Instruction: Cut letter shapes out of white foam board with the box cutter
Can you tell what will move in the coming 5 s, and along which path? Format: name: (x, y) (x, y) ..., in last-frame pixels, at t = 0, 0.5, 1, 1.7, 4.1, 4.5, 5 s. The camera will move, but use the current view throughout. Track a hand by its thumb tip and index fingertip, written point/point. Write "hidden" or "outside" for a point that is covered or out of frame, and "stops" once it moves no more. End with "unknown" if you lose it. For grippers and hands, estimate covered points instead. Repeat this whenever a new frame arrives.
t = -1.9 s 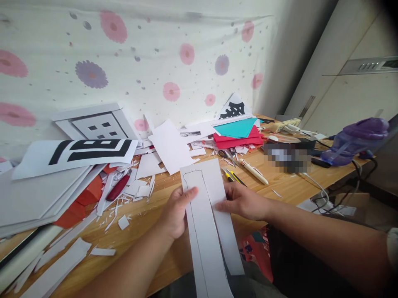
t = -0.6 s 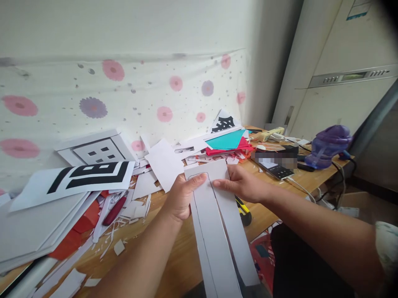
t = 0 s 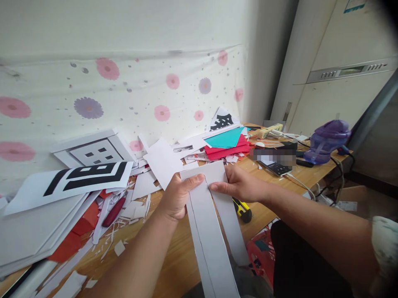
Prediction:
white foam board with drawn outline: (208, 236) (213, 234) (211, 233) (219, 227) (232, 232) (236, 232) (238, 230)
yellow and black box cutter: (241, 207) (241, 207) (241, 207) (243, 192) hidden hidden hidden
left hand: (204, 175)/(207, 168) (205, 172)/(207, 165) (206, 177)/(207, 164) (179, 161)/(178, 153) (194, 171)/(203, 165) stops
right hand: (209, 188)/(206, 186) (211, 186)/(208, 180) (208, 185)/(205, 187) (243, 195)/(237, 191) unknown

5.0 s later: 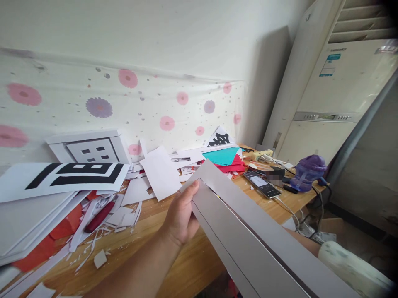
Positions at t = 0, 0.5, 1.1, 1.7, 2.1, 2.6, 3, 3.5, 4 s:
white foam board with drawn outline: (235, 242) (206, 236) (201, 253) (198, 251) (202, 252) (205, 254) (206, 256) (209, 252) (204, 246)
yellow and black box cutter: hidden (232, 185) (236, 216) (206, 223) (205, 225) (206, 228) (208, 230) (215, 228) (216, 211)
left hand: (199, 182)/(206, 181) (173, 165)/(186, 164) (179, 197)/(173, 202) (179, 207)/(176, 212) (183, 211)/(181, 215) (184, 212)/(181, 214) (185, 211)/(183, 213) (185, 208)/(180, 211) (181, 197)/(175, 195)

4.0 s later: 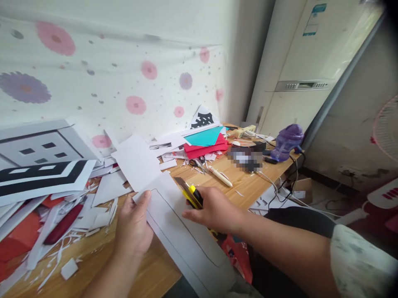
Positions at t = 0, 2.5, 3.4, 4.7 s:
white foam board with drawn outline: (183, 236) (145, 221) (148, 221) (151, 219)
yellow and black box cutter: (195, 197) (262, 193) (224, 160) (211, 176)
left hand: (152, 190)/(147, 188) (174, 239)/(196, 215) (185, 230)/(187, 212) (171, 227)/(188, 217)
right hand: (185, 212)/(193, 207) (262, 198)/(236, 181) (224, 167)/(222, 172) (199, 199)/(192, 195)

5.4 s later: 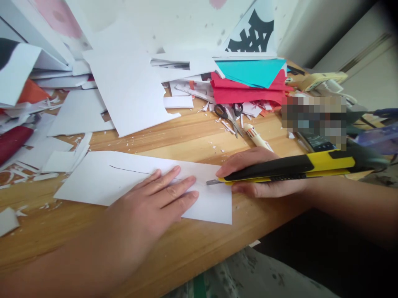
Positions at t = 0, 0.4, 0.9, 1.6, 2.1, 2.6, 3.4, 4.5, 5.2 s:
white foam board with drawn outline: (140, 178) (140, 178) (140, 178) (140, 178) (118, 191) (138, 206) (181, 237) (185, 249) (191, 244)
yellow and black box cutter: (292, 166) (303, 167) (320, 186) (343, 141) hidden hidden hidden hidden hidden
left hand: (168, 209)/(198, 199) (169, 210)/(197, 198) (169, 210)/(198, 197) (187, 228)/(194, 184) (186, 239)/(200, 187) unknown
right hand: (240, 193)/(220, 178) (242, 192)/(225, 179) (247, 198)/(232, 184) (266, 166)/(259, 155) unknown

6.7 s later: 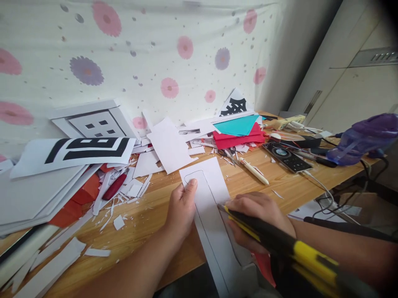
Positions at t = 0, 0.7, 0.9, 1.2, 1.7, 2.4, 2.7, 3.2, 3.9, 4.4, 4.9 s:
white foam board with drawn outline: (215, 228) (212, 223) (213, 225) (215, 228) (215, 231) (202, 236) (205, 239) (209, 230) (207, 235) (204, 233) (202, 233)
yellow and black box cutter: (283, 246) (296, 152) (294, 139) (296, 151) (253, 170) (229, 175) (237, 166) (228, 137) (242, 166) (245, 194) (221, 189)
L-shaped white foam offcut strip: hidden hidden hidden hidden hidden (221, 206) (228, 200) (218, 194) stops
left hand: (194, 180)/(200, 180) (198, 179)/(204, 172) (200, 182)/(206, 173) (203, 184)/(209, 176) (204, 185)/(212, 178) (187, 174)/(201, 175) (197, 183)/(209, 191) (195, 179)/(202, 177) (193, 176)/(197, 173) (189, 173)/(196, 178) (189, 173)/(198, 179)
right hand: (233, 216)/(229, 211) (239, 178)/(235, 166) (237, 170)/(236, 160) (235, 169)/(233, 159) (218, 158)/(214, 140) (204, 157)/(199, 142) (207, 150)/(203, 137) (219, 132)/(220, 118) (224, 163)/(221, 150) (236, 201)/(234, 188) (224, 193)/(214, 183)

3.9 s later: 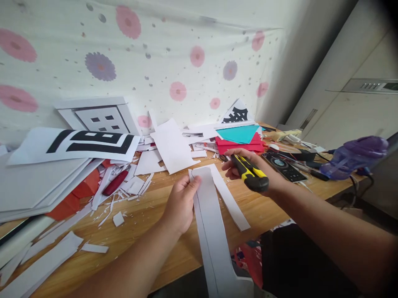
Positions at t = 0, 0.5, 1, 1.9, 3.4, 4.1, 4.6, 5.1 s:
white foam board with drawn outline: (213, 234) (209, 233) (208, 233) (207, 229) (207, 227) (207, 226) (205, 230) (205, 230)
yellow and black box cutter: (249, 171) (252, 198) (226, 192) (224, 184) (236, 165) (225, 161) (224, 165) (221, 171)
left hand: (202, 177)/(205, 175) (197, 174)/(202, 180) (197, 174)/(205, 181) (202, 178)/(203, 190) (203, 179)/(205, 192) (203, 177)/(207, 187) (199, 174)/(204, 176) (198, 176)/(205, 182)
right hand: (233, 167)/(229, 155) (243, 204)/(241, 191) (229, 196)/(220, 186) (230, 180)/(225, 180) (230, 169)/(229, 166) (208, 171)/(213, 169) (207, 172)/(213, 171) (206, 174)/(212, 170)

